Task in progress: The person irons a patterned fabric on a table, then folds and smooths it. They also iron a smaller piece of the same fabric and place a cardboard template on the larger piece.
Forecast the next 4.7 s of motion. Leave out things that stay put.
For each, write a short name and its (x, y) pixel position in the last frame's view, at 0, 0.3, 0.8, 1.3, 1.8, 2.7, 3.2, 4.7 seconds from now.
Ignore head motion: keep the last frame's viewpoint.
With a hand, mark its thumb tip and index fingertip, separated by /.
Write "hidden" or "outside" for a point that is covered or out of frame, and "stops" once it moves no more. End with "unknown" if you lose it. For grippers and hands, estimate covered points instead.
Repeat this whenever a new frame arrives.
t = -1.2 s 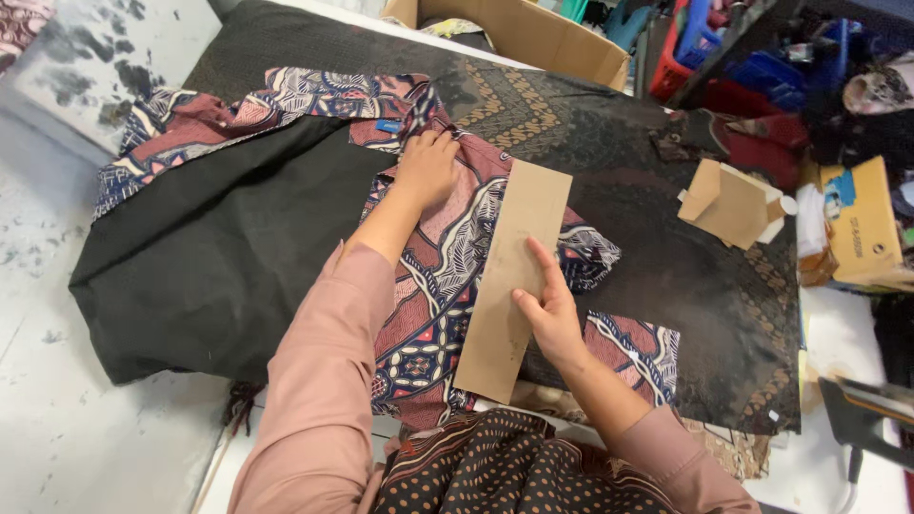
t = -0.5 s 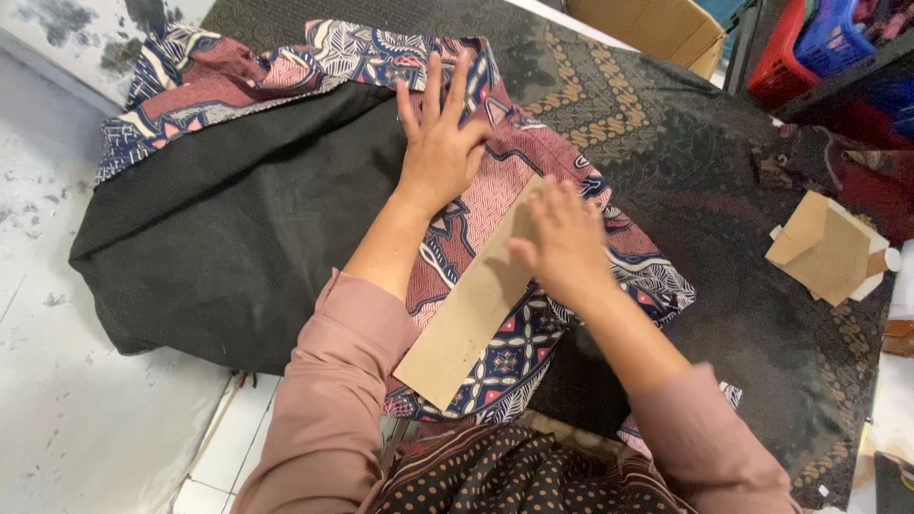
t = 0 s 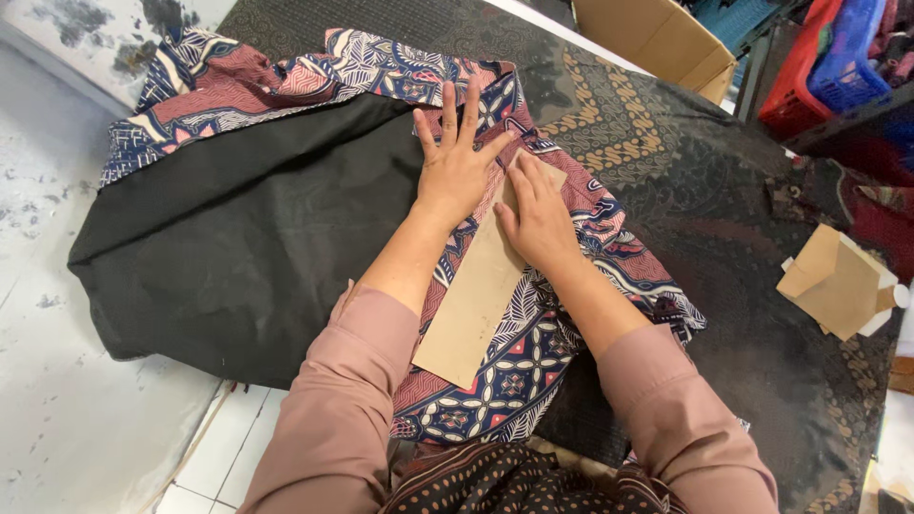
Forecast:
long cardboard strip template: (488, 268) (489, 266) (487, 263) (485, 266) (482, 265) (490, 267) (506, 278) (500, 276)
batik shirt with black lining: (378, 214) (379, 216) (382, 217) (382, 219) (393, 221) (394, 245) (401, 244) (385, 233)
left hand: (487, 159)/(512, 133) (486, 159)/(512, 134) (488, 161)/(508, 136) (494, 165)/(506, 135) (453, 279)/(435, 265) (410, 330)/(384, 318) (398, 358)/(377, 337) (464, 153)/(465, 152)
right hand: (497, 211)/(513, 162) (497, 200)/(513, 157) (493, 192)/(515, 152) (492, 198)/(517, 158) (493, 195)/(518, 156) (481, 209)/(509, 160) (480, 207)/(504, 160) (493, 217)/(509, 178)

